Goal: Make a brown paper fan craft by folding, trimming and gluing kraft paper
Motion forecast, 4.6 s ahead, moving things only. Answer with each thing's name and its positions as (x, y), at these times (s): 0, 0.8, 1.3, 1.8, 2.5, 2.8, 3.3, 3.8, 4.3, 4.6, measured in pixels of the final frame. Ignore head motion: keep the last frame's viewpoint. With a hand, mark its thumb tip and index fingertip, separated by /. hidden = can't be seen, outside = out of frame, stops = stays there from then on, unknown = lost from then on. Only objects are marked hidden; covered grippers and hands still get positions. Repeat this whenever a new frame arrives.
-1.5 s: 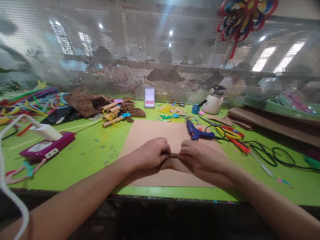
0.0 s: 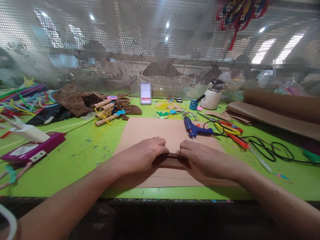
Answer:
left hand: (164, 157)/(166, 162) (171, 156)/(167, 160) (168, 157)/(164, 162) (164, 157)/(167, 161) (160, 142)/(168, 143) (163, 136)/(170, 139) (162, 155)/(163, 155) (164, 155)/(162, 159) (156, 157)/(159, 161) (155, 154)/(161, 158)
right hand: (184, 159)/(184, 164) (175, 159)/(180, 162) (179, 160)/(183, 161) (184, 160)/(184, 164) (185, 155)/(183, 159) (186, 153)/(183, 156) (186, 155)/(185, 158) (180, 159)/(182, 163) (179, 156)/(181, 159) (180, 158)/(182, 161)

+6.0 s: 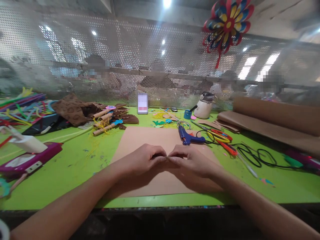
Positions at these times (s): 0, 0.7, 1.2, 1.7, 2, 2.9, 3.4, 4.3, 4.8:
small folded brown kraft paper piece: (166, 161) (167, 162) (166, 162) (163, 161) (162, 163) (166, 166) (165, 164) (160, 167) (166, 164)
left hand: (166, 160)/(168, 164) (165, 163)/(162, 166) (163, 162)/(159, 167) (160, 161)/(154, 166) (157, 161)/(154, 166) (163, 171)/(160, 167) (157, 169)/(156, 166) (162, 163)/(160, 167) (163, 162)/(154, 166)
right hand: (172, 159)/(169, 164) (170, 161)/(169, 163) (170, 161)/(171, 167) (173, 162)/(174, 166) (163, 137)/(165, 137) (140, 114)/(140, 110) (142, 109)/(143, 106) (167, 162)/(171, 170) (173, 161)/(178, 169)

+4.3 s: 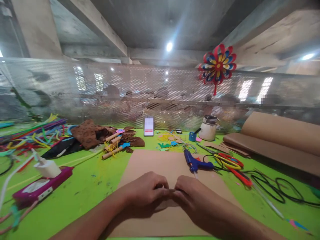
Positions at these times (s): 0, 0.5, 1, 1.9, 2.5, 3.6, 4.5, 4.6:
small folded brown kraft paper piece: (169, 197) (175, 194) (178, 185) (179, 207) (175, 199) stops
left hand: (172, 193)/(169, 198) (172, 191)/(163, 195) (168, 179)/(161, 186) (169, 174)/(171, 177) (176, 195)/(173, 196) (171, 196)/(168, 199) (164, 198)/(166, 202) (170, 195)/(167, 200)
right hand: (176, 191)/(181, 202) (183, 190)/(189, 200) (190, 171)/(185, 178) (183, 204)/(183, 204) (177, 193)/(175, 197) (181, 196)/(181, 199) (189, 199)/(186, 205) (182, 197)/(184, 202)

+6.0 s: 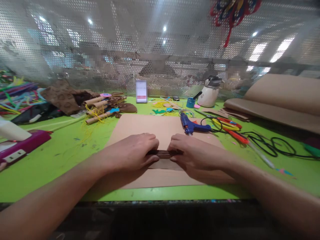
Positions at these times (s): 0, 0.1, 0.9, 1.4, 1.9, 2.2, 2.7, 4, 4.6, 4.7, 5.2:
small folded brown kraft paper piece: (163, 159) (163, 159) (161, 157) (160, 156) (159, 157) (161, 159) (162, 156) (164, 144) (164, 137) (164, 138) (162, 140)
left hand: (158, 156)/(153, 157) (159, 155)/(153, 157) (155, 152)/(152, 157) (150, 152)/(153, 158) (153, 155)/(151, 159) (163, 156)/(157, 157) (157, 153)/(151, 158) (156, 145)/(154, 152) (164, 136)/(162, 139) (164, 137)/(161, 139) (165, 136)/(171, 145)
right hand: (175, 158)/(172, 158) (174, 157)/(172, 158) (176, 157)/(176, 159) (183, 155)/(176, 161) (167, 154)/(168, 158) (164, 153)/(165, 157) (174, 155)/(175, 157) (171, 140)/(173, 145) (180, 123)/(171, 120) (174, 134)/(168, 121) (170, 130)/(172, 131)

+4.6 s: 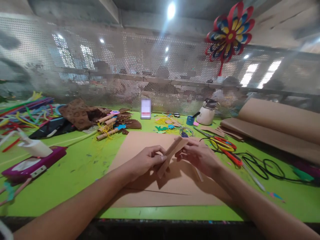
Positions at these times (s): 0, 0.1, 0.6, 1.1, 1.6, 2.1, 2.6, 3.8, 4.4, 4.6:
small folded brown kraft paper piece: (170, 159) (170, 160) (168, 161) (171, 156) (171, 155) (171, 158) (168, 172) (168, 177) stops
left hand: (170, 158)/(168, 160) (170, 159)/(167, 160) (171, 159)/(176, 166) (174, 160)/(174, 163) (174, 160)/(173, 162) (175, 162)/(174, 171) (169, 173)/(168, 176) (169, 174)/(165, 178) (163, 173)/(165, 180) (166, 175)/(165, 180)
right hand: (183, 147)/(176, 144) (178, 157)/(173, 144) (175, 153)/(176, 153) (174, 153)/(174, 141) (179, 145)/(176, 140) (173, 153)/(174, 158) (171, 175)/(175, 182) (171, 175)/(172, 178) (180, 174)/(176, 178) (177, 175)/(176, 179)

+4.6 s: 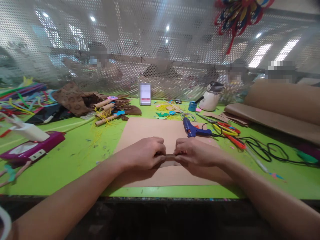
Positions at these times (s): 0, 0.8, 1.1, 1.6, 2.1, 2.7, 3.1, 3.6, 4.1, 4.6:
left hand: (167, 157)/(165, 162) (167, 158)/(164, 163) (162, 158)/(164, 162) (169, 156)/(165, 161) (167, 157)/(164, 162) (164, 156)/(163, 162) (164, 156)/(164, 161) (165, 155)/(161, 161) (164, 156)/(161, 162) (158, 154)/(159, 161)
right hand: (177, 158)/(177, 161) (183, 158)/(180, 162) (187, 157)/(182, 162) (172, 157)/(175, 162) (182, 157)/(179, 162) (184, 156)/(181, 161) (185, 156)/(179, 161) (181, 156)/(180, 160) (189, 154)/(182, 162) (192, 161)/(181, 160)

